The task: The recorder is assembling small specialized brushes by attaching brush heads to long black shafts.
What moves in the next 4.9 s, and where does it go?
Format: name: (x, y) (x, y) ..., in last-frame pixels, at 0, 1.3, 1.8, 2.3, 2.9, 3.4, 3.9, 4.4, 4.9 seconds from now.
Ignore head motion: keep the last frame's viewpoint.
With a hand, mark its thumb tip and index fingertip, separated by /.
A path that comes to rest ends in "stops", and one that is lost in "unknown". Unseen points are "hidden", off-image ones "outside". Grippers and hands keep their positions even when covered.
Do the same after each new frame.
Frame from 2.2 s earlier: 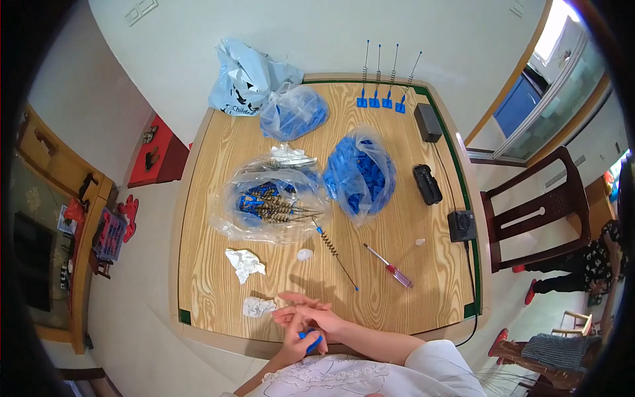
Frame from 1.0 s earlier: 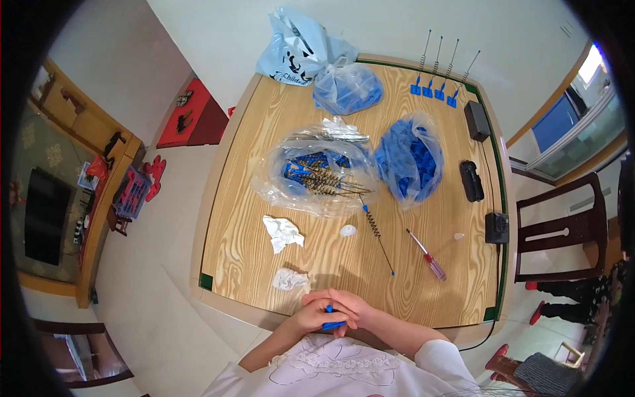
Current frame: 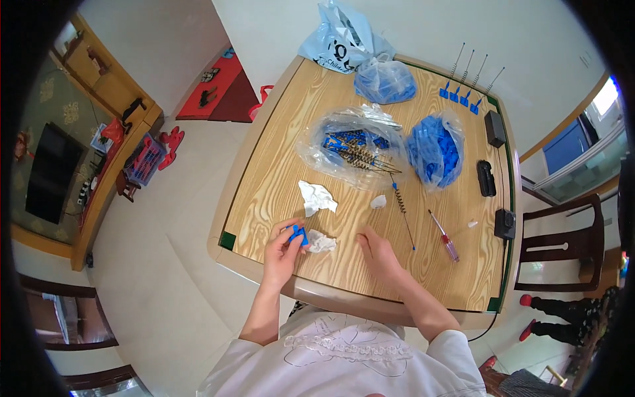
blue plastic clip base: (299, 236) (304, 207) (303, 202) (307, 201) stops
small white glue bottle: (378, 202) (320, 183) (319, 178) (325, 179) stops
left hand: (301, 239)/(303, 225) (307, 204)/(306, 196) (308, 198)/(307, 189) (313, 200)/(312, 191) stops
right hand: (358, 242)/(360, 242) (335, 188)/(329, 173) (336, 180)/(328, 168) (342, 182)/(334, 168) (347, 185)/(338, 172) stops

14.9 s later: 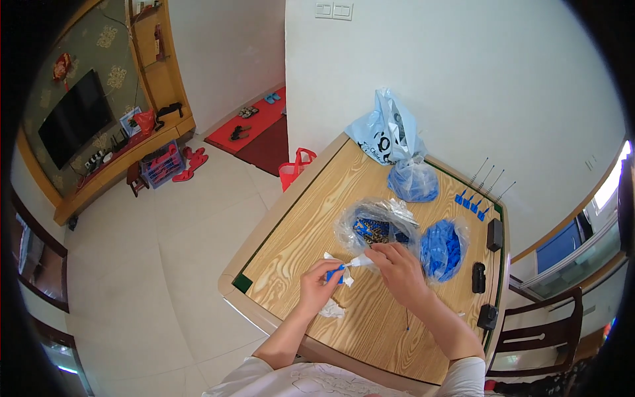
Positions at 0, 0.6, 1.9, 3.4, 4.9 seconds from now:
blue plastic clip base: (335, 274) (334, 279) (355, 296) (353, 297) (349, 294)
small white glue bottle: (362, 260) (374, 285) (374, 288) hidden hidden
black coiled shaft with blue tip: hidden (405, 286) (431, 280) (384, 278) (388, 275)
left hand: (341, 272)/(342, 266) (340, 278)/(341, 272) (361, 296)/(363, 289) (359, 296)/(362, 290) (356, 293)/(357, 287)
right hand: (381, 267)/(371, 252) (373, 288)/(379, 277) (406, 290)/(409, 282) (374, 296)/(374, 290) (374, 291)/(375, 285)

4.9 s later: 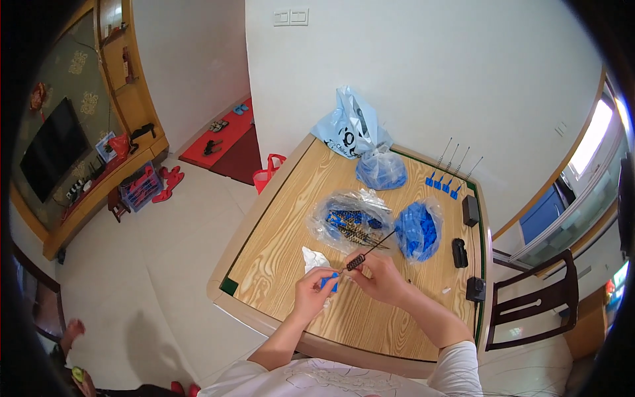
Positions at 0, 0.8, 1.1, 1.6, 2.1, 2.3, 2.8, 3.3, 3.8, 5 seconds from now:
blue plastic clip base: (329, 282) (336, 283) (338, 283) (341, 283) (344, 284) (343, 282) (343, 283) (346, 282) (352, 284) (377, 286)
black coiled shaft with blue tip: (362, 257) (365, 258) (365, 260) (367, 259) (368, 260) (367, 260) (369, 259) (371, 257) (379, 260) (418, 270)
left hand: (336, 280)/(337, 274) (342, 281)/(343, 275) (343, 283)/(345, 275) (345, 282)/(347, 274) (348, 283)/(350, 275) (349, 283)/(351, 275) (350, 281)/(350, 275) (352, 281)/(353, 274) (356, 283)/(359, 276) (383, 288)/(385, 281)
right hand: (351, 273)/(351, 267) (352, 274)/(351, 266) (354, 275)/(352, 266) (358, 274)/(357, 266) (361, 274)/(361, 267) (361, 274)/(364, 268) unknown

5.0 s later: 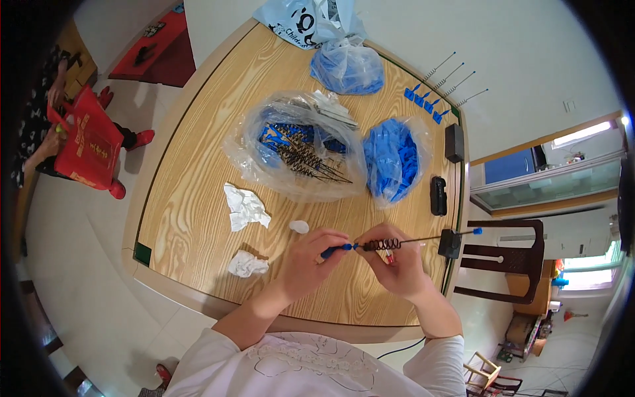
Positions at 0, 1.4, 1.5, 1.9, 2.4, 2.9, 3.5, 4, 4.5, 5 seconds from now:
blue plastic clip base: (335, 250) (330, 262) (329, 261) (330, 260) (332, 256) stops
black coiled shaft with blue tip: (400, 242) (387, 253) (388, 251) (387, 251) (374, 250) (375, 249) (375, 253) (381, 251) stops
left hand: (344, 253)/(347, 244) (336, 261)/(339, 255) stops
right hand: (361, 252)/(363, 244) (360, 264)/(363, 261) (359, 264)/(362, 260) (358, 264)/(360, 261) (353, 259)/(354, 255) (350, 255)/(352, 250) (352, 256)/(351, 252) (356, 256)/(354, 251) (352, 256)/(352, 254) (350, 255)/(349, 252)

